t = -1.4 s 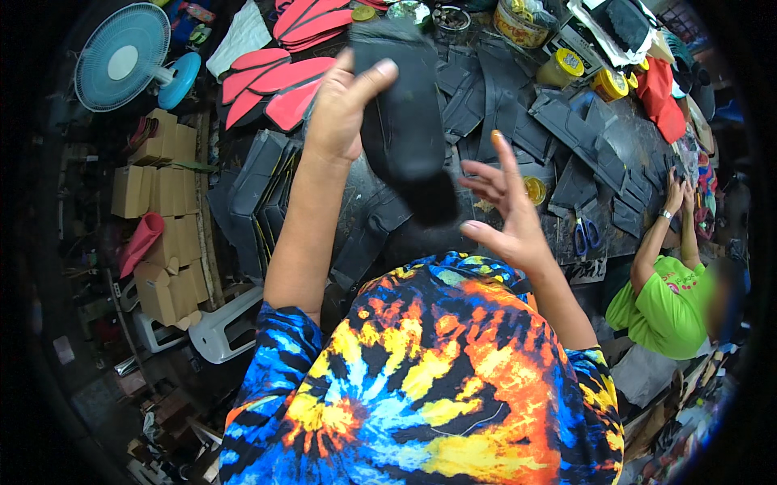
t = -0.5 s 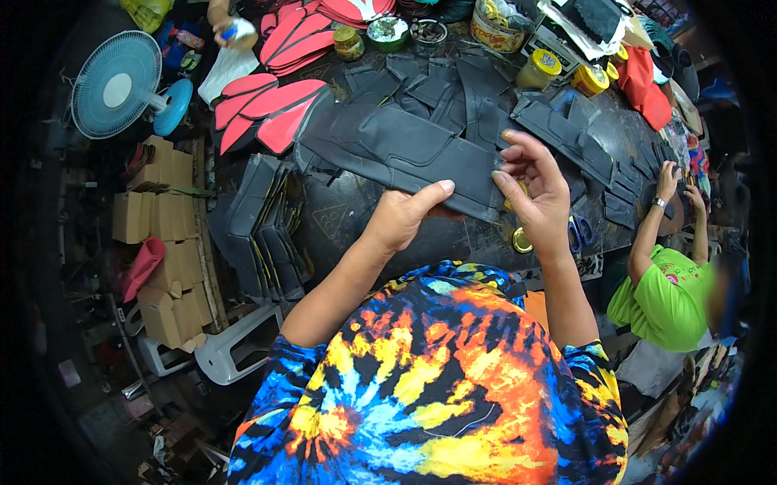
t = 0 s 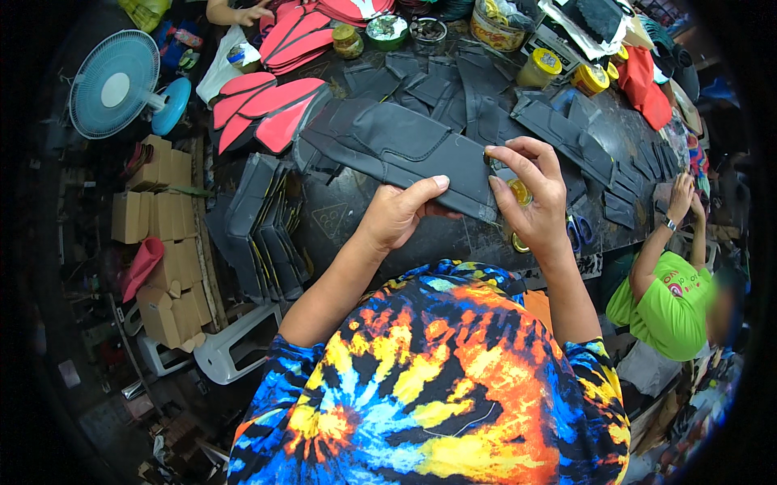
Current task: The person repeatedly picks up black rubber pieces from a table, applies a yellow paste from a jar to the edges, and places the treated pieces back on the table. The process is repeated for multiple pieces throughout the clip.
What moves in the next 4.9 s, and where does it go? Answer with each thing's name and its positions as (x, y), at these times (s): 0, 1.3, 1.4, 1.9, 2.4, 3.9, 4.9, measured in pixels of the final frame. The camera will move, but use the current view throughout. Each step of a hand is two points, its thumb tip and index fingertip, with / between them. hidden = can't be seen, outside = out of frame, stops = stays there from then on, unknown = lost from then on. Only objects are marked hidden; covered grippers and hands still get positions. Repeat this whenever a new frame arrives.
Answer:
black rubber piece: (401, 152) (369, 150) (375, 152) (371, 157) (386, 151) (589, 165) (561, 157)
black rubber piece: (358, 250) (358, 250) (358, 250) (358, 250) (358, 250) (358, 250) (391, 222)
left hand: (439, 177)/(451, 160) (421, 171)/(426, 164) (422, 173)/(428, 168) (419, 174)/(425, 168) (435, 174)/(441, 164) (398, 183)/(392, 163) (404, 201)/(390, 185)
right hand: (497, 180)/(493, 154) (527, 203)/(538, 185) (518, 215)/(530, 193) (522, 210)/(531, 197) (502, 202)/(483, 181) (597, 179)/(620, 150) (549, 191)/(564, 170)

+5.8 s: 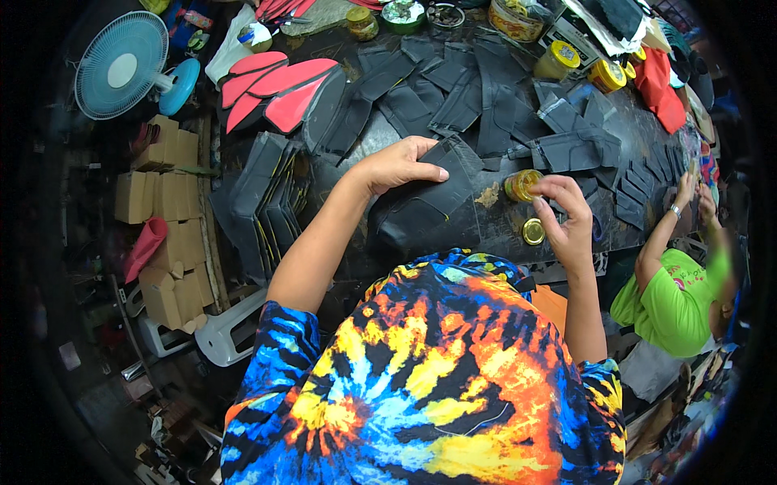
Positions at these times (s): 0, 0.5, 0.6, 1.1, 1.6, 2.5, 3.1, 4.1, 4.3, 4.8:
black rubber piece: (427, 200) (442, 208) (442, 208) (443, 198) (411, 147) (410, 134) (417, 136) (425, 136) (422, 132) (401, 132)
left hand: (447, 178)/(457, 168) (468, 192)/(485, 180) (467, 191)/(482, 181) (458, 178)/(474, 171) (412, 97)/(418, 77) (455, 171)/(454, 157) (452, 166)/(460, 154) (454, 154)/(467, 149) (451, 155)/(465, 151) (426, 166)/(429, 146)
right hand: (538, 202)/(535, 190) (498, 175)/(478, 155) (499, 179)/(480, 161) (505, 219)/(494, 208) (488, 222)/(500, 155) (524, 211)/(538, 186) (535, 213)/(545, 204) (515, 216)/(495, 200) (517, 204)/(497, 183) (513, 182)/(505, 165)

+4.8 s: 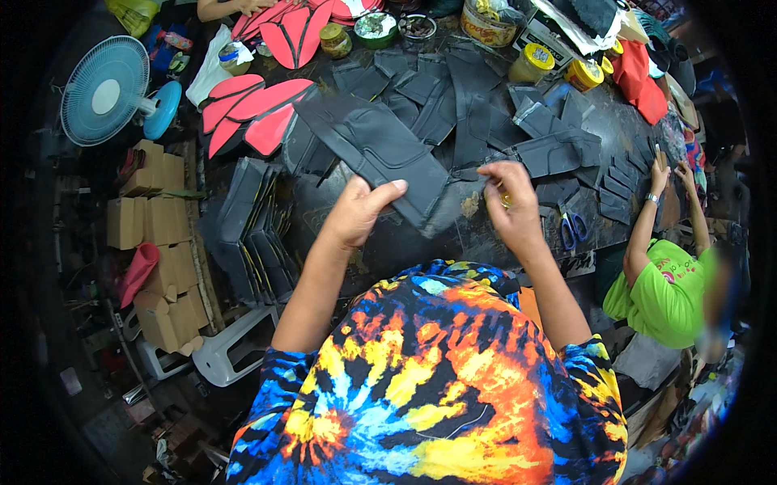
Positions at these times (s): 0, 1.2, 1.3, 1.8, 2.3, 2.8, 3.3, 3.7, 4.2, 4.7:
black rubber piece: (374, 152) (452, 100) stops
stack of black rubber pieces: (237, 221) (237, 221) (237, 221) (237, 221) (237, 221) (253, 224) (264, 214) (360, 217) stops
stack of black rubber pieces: (257, 234) (257, 234) (257, 234) (257, 234) (257, 234) (257, 234) (257, 234) (257, 234) (272, 211) (251, 210)
left hand: (400, 184)/(403, 163) (419, 101)/(422, 81) (413, 104)/(410, 83) (403, 233)/(385, 195) (268, 211)/(215, 189) (249, 219)/(230, 220) (271, 225)/(235, 212) (376, 220)/(349, 191) (298, 223)/(241, 198) (272, 232)/(230, 201)
right hand: (490, 191)/(480, 175) (434, 251)/(425, 216) (434, 251)/(426, 215) (447, 237)/(437, 205) (454, 231)/(446, 199) (451, 231)/(443, 199) (450, 231)/(443, 199) (453, 228)/(451, 193) stops

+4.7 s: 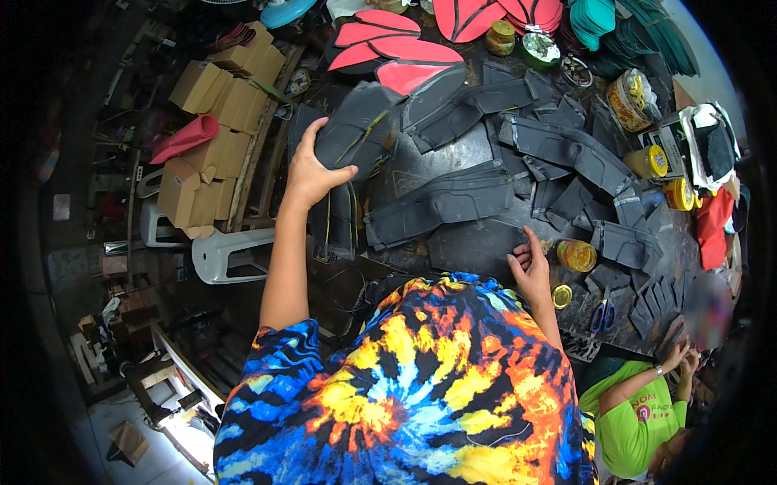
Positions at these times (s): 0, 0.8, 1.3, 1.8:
stack of black rubber pieces: (348, 139) (464, 223) stops
stack of black rubber pieces: (342, 212) (370, 189) (413, 166) (426, 152)
black rubber piece: hidden (468, 227) (468, 227) (486, 233)
left hand: (355, 170)/(327, 119) (429, 194)/(418, 160) (399, 149)/(398, 138) (515, 233)/(532, 212)
right hand: (509, 260)/(524, 227) (531, 277)/(544, 254) (566, 272)/(584, 257) (577, 280)/(595, 263)

